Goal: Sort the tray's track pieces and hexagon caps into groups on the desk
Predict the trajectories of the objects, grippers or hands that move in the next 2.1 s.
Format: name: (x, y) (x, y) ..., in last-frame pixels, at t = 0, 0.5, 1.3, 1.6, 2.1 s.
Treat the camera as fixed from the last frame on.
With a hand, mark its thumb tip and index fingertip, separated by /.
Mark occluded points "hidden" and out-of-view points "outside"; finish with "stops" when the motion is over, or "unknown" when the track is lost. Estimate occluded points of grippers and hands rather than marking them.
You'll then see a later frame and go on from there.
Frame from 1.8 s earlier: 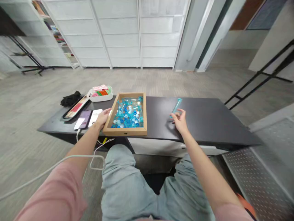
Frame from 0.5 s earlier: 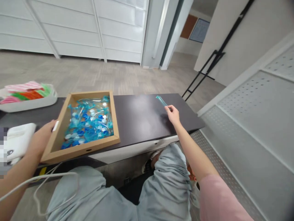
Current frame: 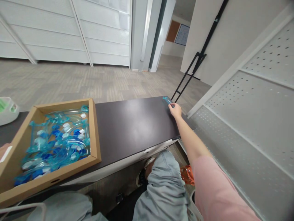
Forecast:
straight clear blue track piece: (168, 101) (166, 101) (149, 109) stops
right hand: (169, 105)/(170, 106) (170, 104)/(171, 103) (84, 143)/(85, 133) (94, 141)/(91, 132) (86, 131)/(84, 129)

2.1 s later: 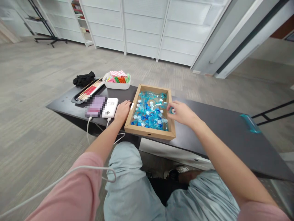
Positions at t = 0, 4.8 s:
right hand: (168, 114)/(167, 112) (241, 126)/(246, 123)

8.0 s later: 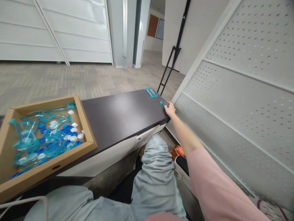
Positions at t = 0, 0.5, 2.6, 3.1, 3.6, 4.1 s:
right hand: (165, 106)/(167, 102) (165, 105)/(169, 101) (160, 113)/(159, 112) (162, 111)/(163, 109) (147, 112)/(148, 109) (53, 149)/(56, 140)

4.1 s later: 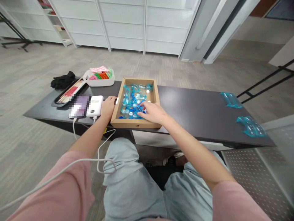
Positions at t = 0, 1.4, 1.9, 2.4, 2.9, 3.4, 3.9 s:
curved clear blue track piece: hidden (206, 110) (239, 125) stops
straight clear blue track piece: hidden hidden hidden hidden (136, 97) (138, 91) (140, 90)
right hand: (138, 114)/(140, 108) (202, 116)/(202, 113) (234, 131)/(236, 129) (230, 126)/(236, 123) (139, 109)/(141, 100) (141, 89)/(139, 94) (151, 88)/(145, 92)

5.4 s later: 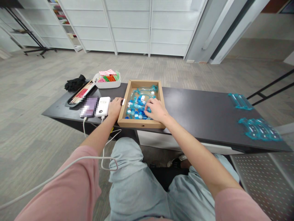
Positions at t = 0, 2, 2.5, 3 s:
straight clear blue track piece: (139, 107) (231, 98) (230, 99) (232, 95)
right hand: (144, 111)/(146, 111) (226, 103)/(228, 100) (229, 105)/(229, 101) (219, 101)/(226, 96)

